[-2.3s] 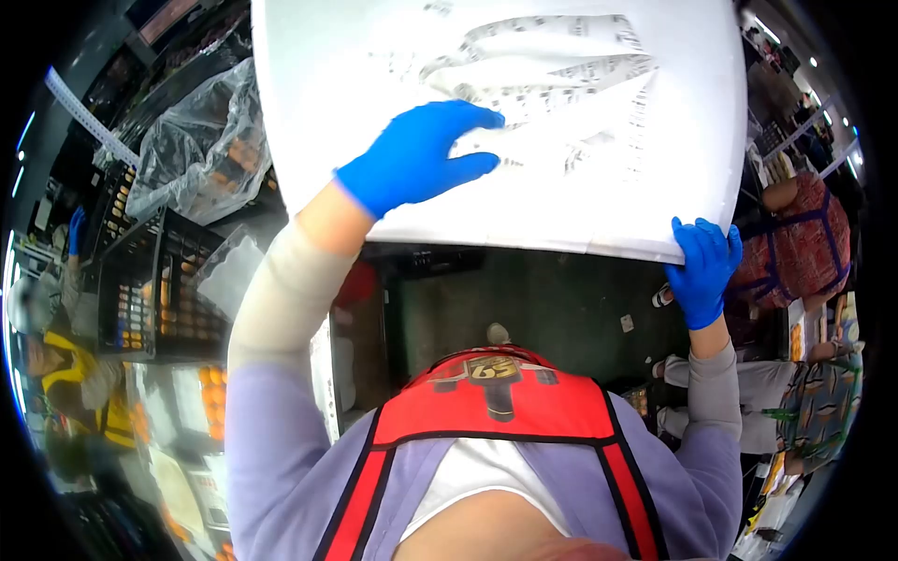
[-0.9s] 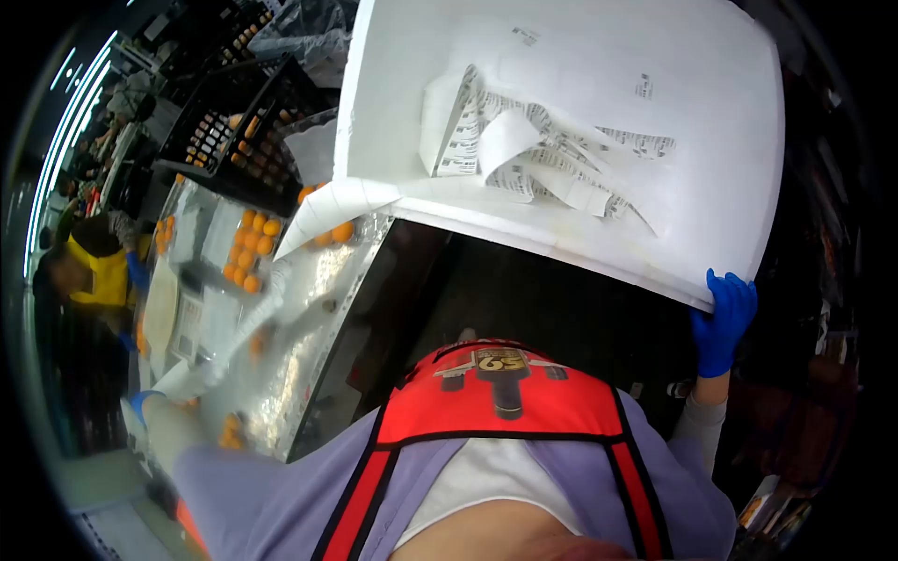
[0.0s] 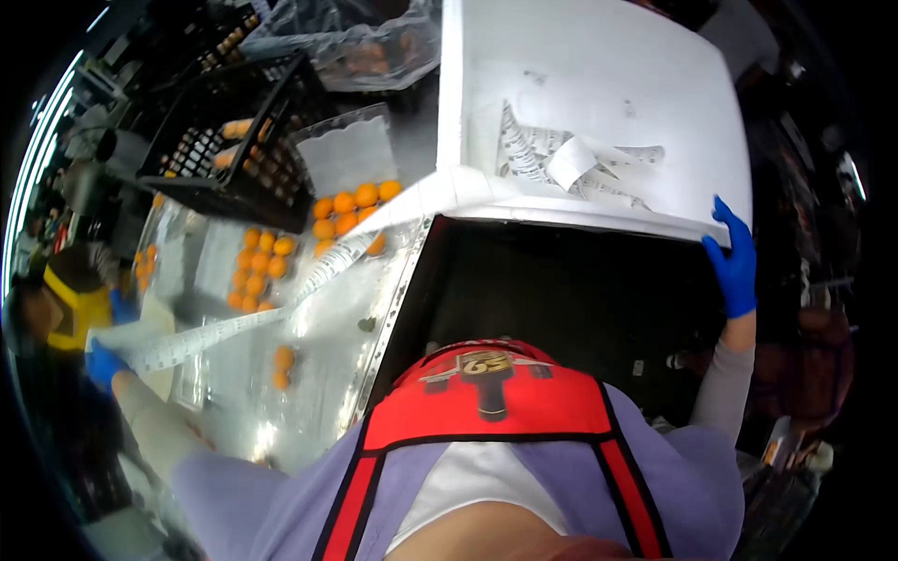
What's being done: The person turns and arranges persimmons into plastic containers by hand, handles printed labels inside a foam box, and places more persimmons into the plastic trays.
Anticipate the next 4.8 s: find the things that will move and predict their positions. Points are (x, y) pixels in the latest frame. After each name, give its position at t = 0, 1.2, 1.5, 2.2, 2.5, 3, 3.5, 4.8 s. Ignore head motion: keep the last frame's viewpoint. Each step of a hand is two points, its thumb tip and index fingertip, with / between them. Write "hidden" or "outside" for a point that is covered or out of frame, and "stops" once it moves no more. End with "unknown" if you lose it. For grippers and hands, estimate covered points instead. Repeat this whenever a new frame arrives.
white foam box: (589, 119) (576, 148) (577, 146) (580, 134) stops
long printed label strip: (288, 309) (507, 216) (536, 199) (412, 73) (375, 66) (382, 66) (391, 49) (472, 133)
tangled printed label strip: (575, 161) (599, 185) (616, 176) (593, 96) (577, 67) (582, 90) (590, 101) (599, 122)
left hand: (92, 335)/(94, 336) (572, 178)/(544, 165) (589, 170)/(583, 164) outside outside outside (230, 53)/(229, 27) (529, 91)/(533, 84)
right hand: (706, 238)/(719, 202) (652, 262)/(656, 236) (653, 267)/(654, 239) (630, 176)/(629, 177) (603, 124)/(596, 122) (487, 76)/(462, 49) outside (582, 73)/(582, 82)

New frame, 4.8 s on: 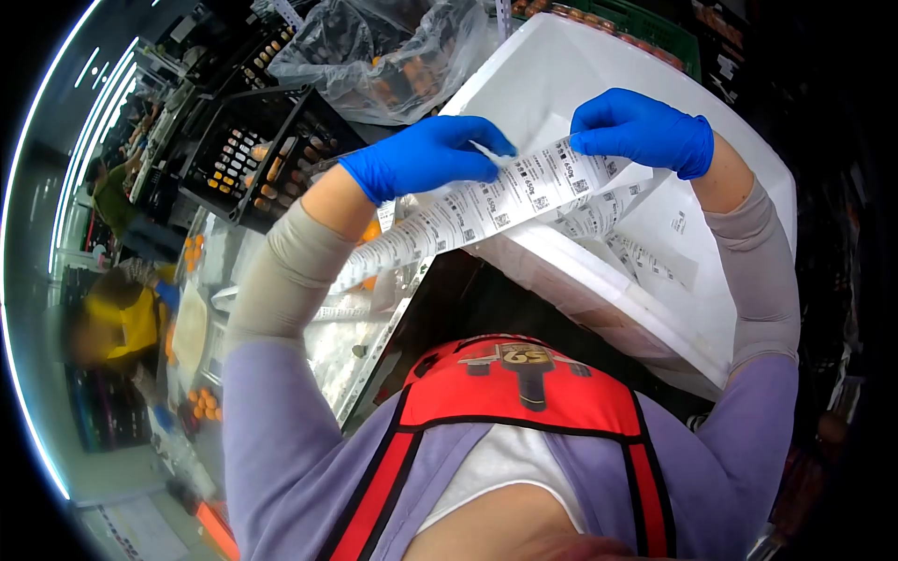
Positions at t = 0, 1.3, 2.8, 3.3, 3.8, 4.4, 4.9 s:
long printed label strip: (400, 245) (394, 232) (301, 281) (288, 331) (184, 384) (169, 297) (178, 229)
tangled printed label strip: (603, 210) (584, 219) hidden hidden hidden hidden hidden
left hand: (492, 179)/(510, 161) (517, 152)/(526, 161) (100, 207)/(103, 197) (144, 360)/(141, 353) (262, 367)/(222, 321) (128, 265)/(125, 262) (193, 190)/(193, 187)
right hand: (576, 147)/(581, 156) (547, 158)/(554, 149) (504, 198)/(464, 154) (367, 303)/(348, 294) (277, 311)/(272, 307) (230, 285)/(197, 278) (649, 200)/(652, 153)

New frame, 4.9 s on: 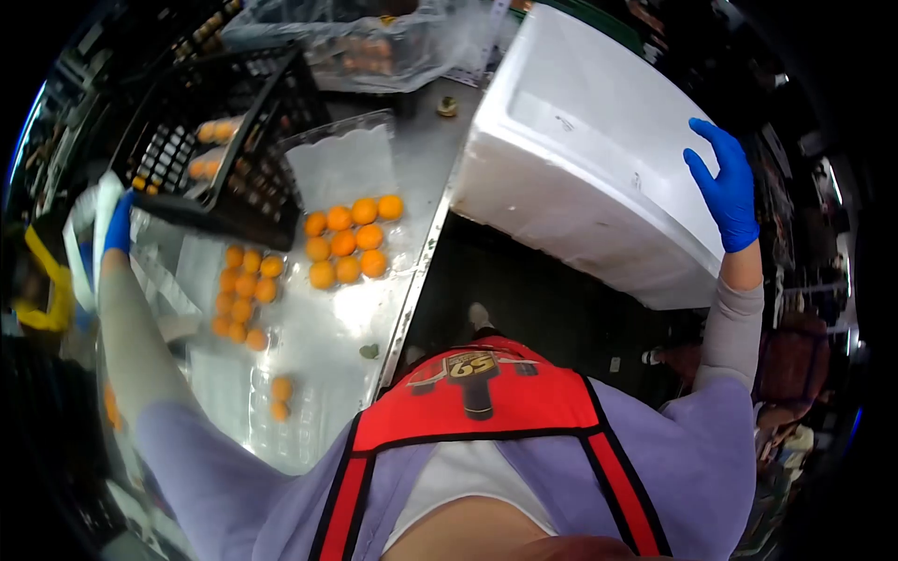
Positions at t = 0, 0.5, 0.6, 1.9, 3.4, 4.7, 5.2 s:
white foam box: (596, 161) (592, 159) (585, 163) (585, 185) (594, 196) (578, 205) (578, 206)
long printed label strip: (105, 245) hidden hidden hidden (450, 358) hidden hidden
tangled printed label strip: hidden (587, 184) (587, 184) (581, 204) (569, 213) stops
left hand: (121, 189)/(120, 188) (152, 270)/(149, 269) (162, 273)/(157, 273) (505, 142)/(519, 100) (475, 212)/(497, 173) (470, 220)/(494, 183) (467, 221)/(488, 186)
right hand: (691, 152)/(696, 124) (697, 175)/(696, 155) (695, 173)/(693, 154) (601, 205)/(585, 200) (732, 149)/(741, 131) (561, 161)/(565, 151) (553, 167)/(559, 159)

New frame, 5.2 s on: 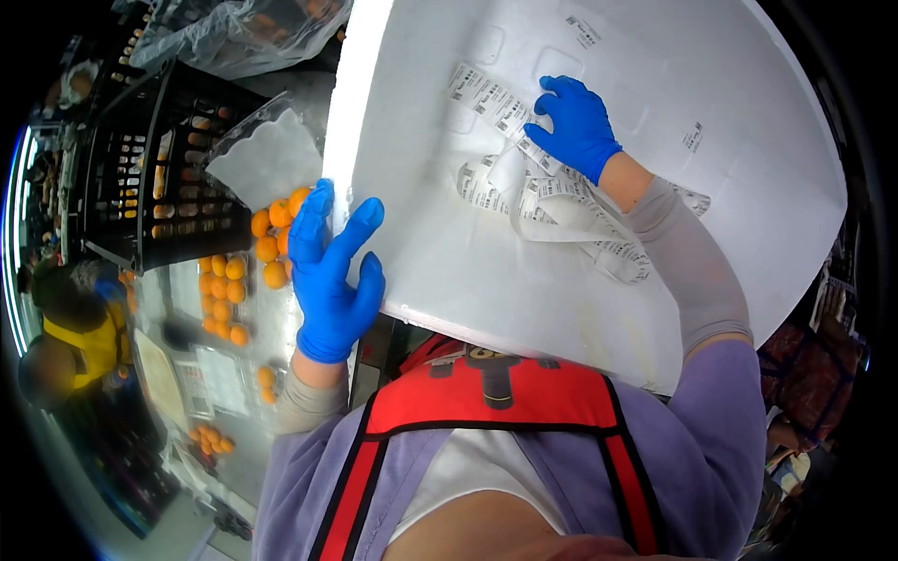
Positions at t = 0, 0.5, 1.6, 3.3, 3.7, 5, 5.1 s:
white foam box: (575, 175) (573, 175) (609, 168) outside hidden outside outside
left hand: (354, 263)/(371, 215) (360, 262)/(376, 215) (361, 260)/(371, 217) (339, 341)/(304, 329) unknown
right hand: (533, 124)/(544, 111) (538, 122)/(544, 115) (610, 390)/(622, 345) unknown

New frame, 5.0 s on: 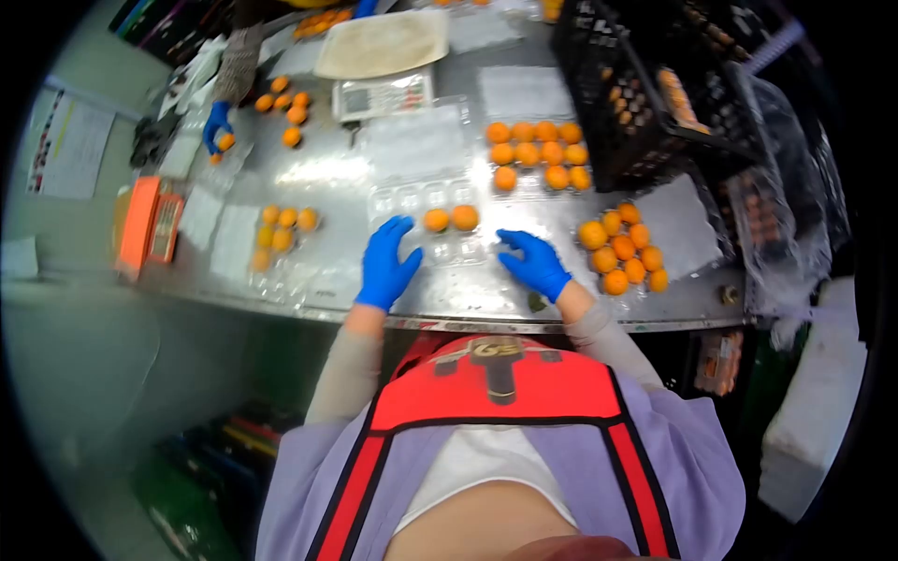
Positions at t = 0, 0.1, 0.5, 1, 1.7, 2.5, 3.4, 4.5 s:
orange persimmon: (436, 220) (436, 220) (436, 220) (438, 220) (417, 179) (423, 179) (426, 166) (460, 171)
left hand: (418, 252)/(409, 222) (419, 246)/(409, 218) (430, 230)/(422, 201) (435, 227)/(438, 204) (428, 200)/(413, 154) (431, 200)/(421, 153) (438, 192)/(416, 132) (462, 195)/(465, 166)
right hand: (503, 257)/(501, 235) (503, 247)/(501, 225) (486, 229)/(485, 205) (484, 222)/(486, 201) (426, 188)/(434, 168) (440, 170)/(442, 169) (461, 160)/(457, 149) (477, 199)/(488, 157)

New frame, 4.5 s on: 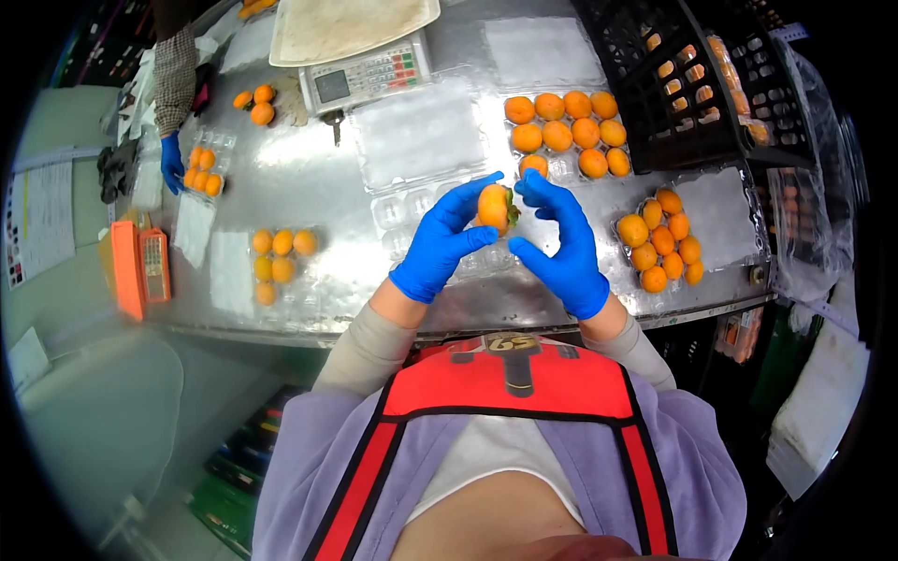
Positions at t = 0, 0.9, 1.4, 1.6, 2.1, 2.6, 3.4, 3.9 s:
orange persimmon: (495, 209) (590, 163) stops
orange persimmon: (490, 227) (490, 227) (500, 217) (501, 210) (494, 213) (492, 216) (487, 210) (483, 206)
left hand: (499, 235)/(495, 183) (466, 236)/(455, 203) (500, 240)/(488, 199) (502, 239)/(497, 188) (495, 253)/(465, 174) (489, 241)/(476, 170) (505, 246)/(478, 182) (499, 238)/(474, 183)
right hand: (518, 239)/(529, 179) (559, 187)/(569, 167) (553, 231)/(564, 203) (541, 234)/(541, 194) (500, 233)/(502, 183) (493, 241)/(508, 176) (503, 223)/(493, 182) (501, 203)/(492, 175)

